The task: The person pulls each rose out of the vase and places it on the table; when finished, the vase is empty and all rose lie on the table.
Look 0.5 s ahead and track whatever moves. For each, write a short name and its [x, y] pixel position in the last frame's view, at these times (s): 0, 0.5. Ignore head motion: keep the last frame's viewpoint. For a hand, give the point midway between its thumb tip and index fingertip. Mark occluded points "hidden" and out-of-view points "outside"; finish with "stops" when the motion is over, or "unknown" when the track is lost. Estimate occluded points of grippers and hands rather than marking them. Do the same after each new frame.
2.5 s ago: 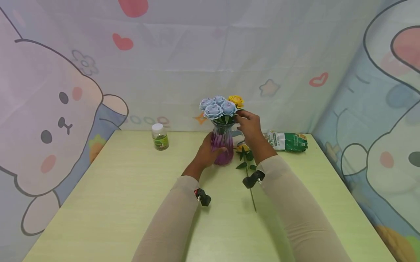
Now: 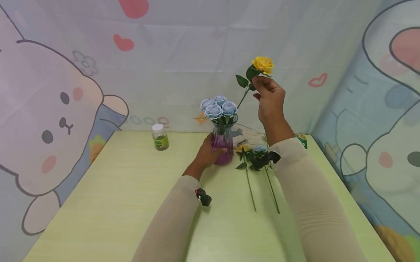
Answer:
yellow rose: [262, 65] [284, 54]
right hand: [250, 83] [267, 72]

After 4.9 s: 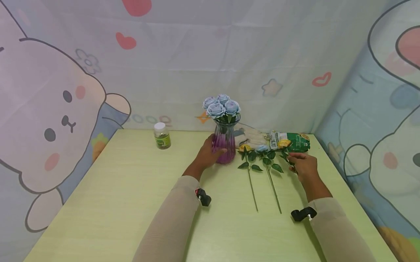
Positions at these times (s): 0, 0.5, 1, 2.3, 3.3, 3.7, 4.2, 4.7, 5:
right hand: [281, 154] [281, 157] [278, 159] [279, 154] [264, 137] [256, 130] [247, 124] [236, 119] [233, 118]

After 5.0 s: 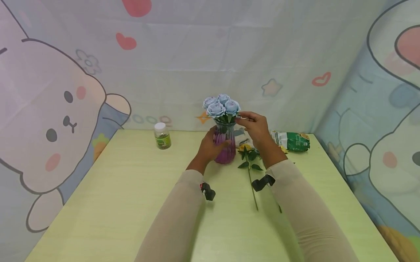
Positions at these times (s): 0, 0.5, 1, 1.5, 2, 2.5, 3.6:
light blue rose: [232, 107] [232, 107] [232, 107] [234, 105] [234, 104] [234, 102] [235, 94]
right hand: [233, 117] [230, 118] [229, 118] [230, 116] [230, 116] [229, 115] [232, 106]

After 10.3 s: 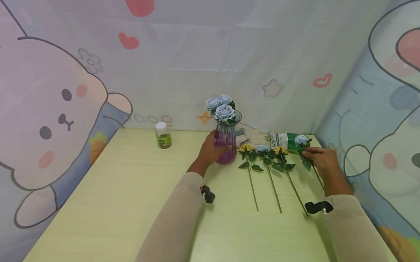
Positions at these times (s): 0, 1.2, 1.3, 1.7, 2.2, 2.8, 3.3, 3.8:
light blue rose: [301, 140] [301, 152] stops
right hand: [293, 149] [296, 160] [297, 160] [297, 161] [297, 156] [278, 143] [256, 136] [237, 133]

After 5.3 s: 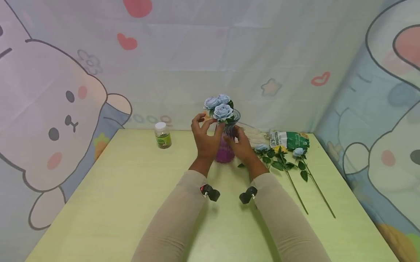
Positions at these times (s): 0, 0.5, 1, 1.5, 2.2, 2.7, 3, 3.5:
light blue rose: [223, 112] [223, 112] [222, 112] [222, 110] [219, 97] [214, 89] [212, 84] [213, 81]
left hand: [218, 123] [221, 121] [221, 119] [220, 119] [219, 108] [215, 102] [216, 98] [214, 95]

